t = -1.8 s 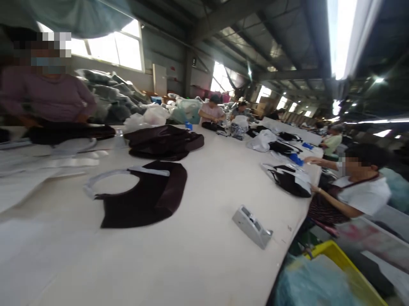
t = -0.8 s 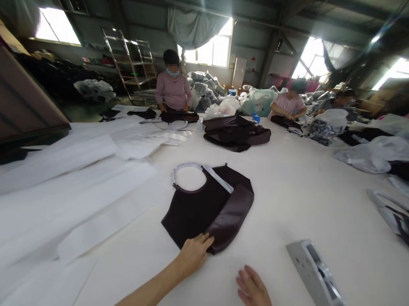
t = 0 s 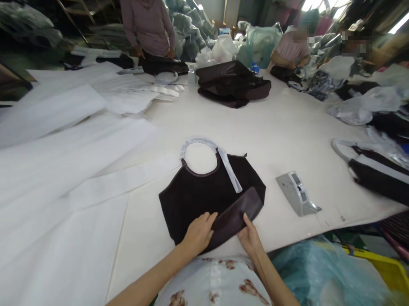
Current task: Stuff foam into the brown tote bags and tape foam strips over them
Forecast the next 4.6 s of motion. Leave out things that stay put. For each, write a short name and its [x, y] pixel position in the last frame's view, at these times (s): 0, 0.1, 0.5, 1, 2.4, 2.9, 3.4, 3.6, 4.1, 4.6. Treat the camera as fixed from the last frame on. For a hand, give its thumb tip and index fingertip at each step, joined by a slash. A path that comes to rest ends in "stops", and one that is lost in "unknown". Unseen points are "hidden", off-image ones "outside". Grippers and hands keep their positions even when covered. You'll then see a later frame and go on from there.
brown tote bag: [211, 202] [213, 205] [215, 208] [210, 205] [206, 201] [209, 206] [211, 204] [212, 205] [218, 214] [217, 217]
left hand: [209, 229]/[217, 214] [215, 237]/[227, 227] [180, 196]/[185, 194] [125, 174]/[125, 172] [174, 231]/[174, 226] [194, 219]/[195, 208] [211, 226]/[210, 215] [213, 232]/[211, 231] [177, 238]/[174, 237] [212, 248]/[212, 227]
right hand: [244, 213]/[240, 210] [247, 214]/[240, 211] [247, 215]/[243, 213] [247, 208]/[244, 206] [250, 218]/[245, 213] [241, 207]/[245, 206] [267, 212]/[260, 204] [261, 222]/[253, 210] [254, 221]/[255, 223] [249, 230]/[246, 214]

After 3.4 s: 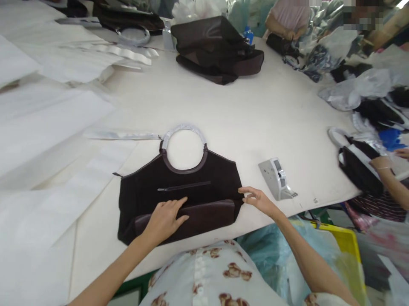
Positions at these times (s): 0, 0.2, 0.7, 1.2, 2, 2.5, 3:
brown tote bag: [181, 196] [181, 197] [194, 205] [196, 206] [200, 207] stops
left hand: [184, 217]/[184, 205] [186, 222]/[184, 222] [145, 231]/[143, 230] [186, 236]/[186, 217] [126, 239]/[126, 239] [93, 245]/[93, 240] [123, 250]/[125, 244]
right hand: [243, 201]/[237, 193] [235, 211]/[230, 199] [230, 209]/[232, 210] [224, 219]/[223, 203] [201, 239]/[193, 225] stops

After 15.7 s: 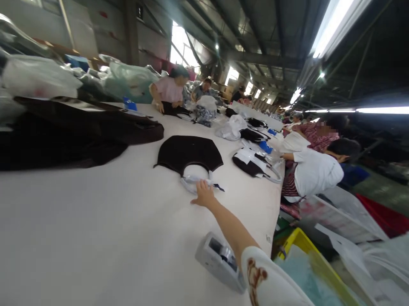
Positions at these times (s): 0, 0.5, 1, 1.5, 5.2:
brown tote bag: [189, 155] [195, 156] [152, 185] [134, 184] [134, 184]
right hand: [191, 205]/[197, 182] [193, 193]/[195, 186] [95, 271]/[93, 264] outside/[109, 294] unknown

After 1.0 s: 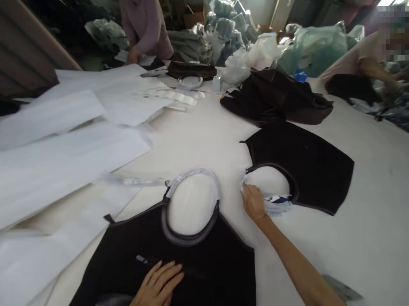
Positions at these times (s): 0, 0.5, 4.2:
brown tote bag: [300, 163] [291, 153] [291, 153]
right hand: [244, 190]/[243, 184] [245, 233]/[252, 214] outside

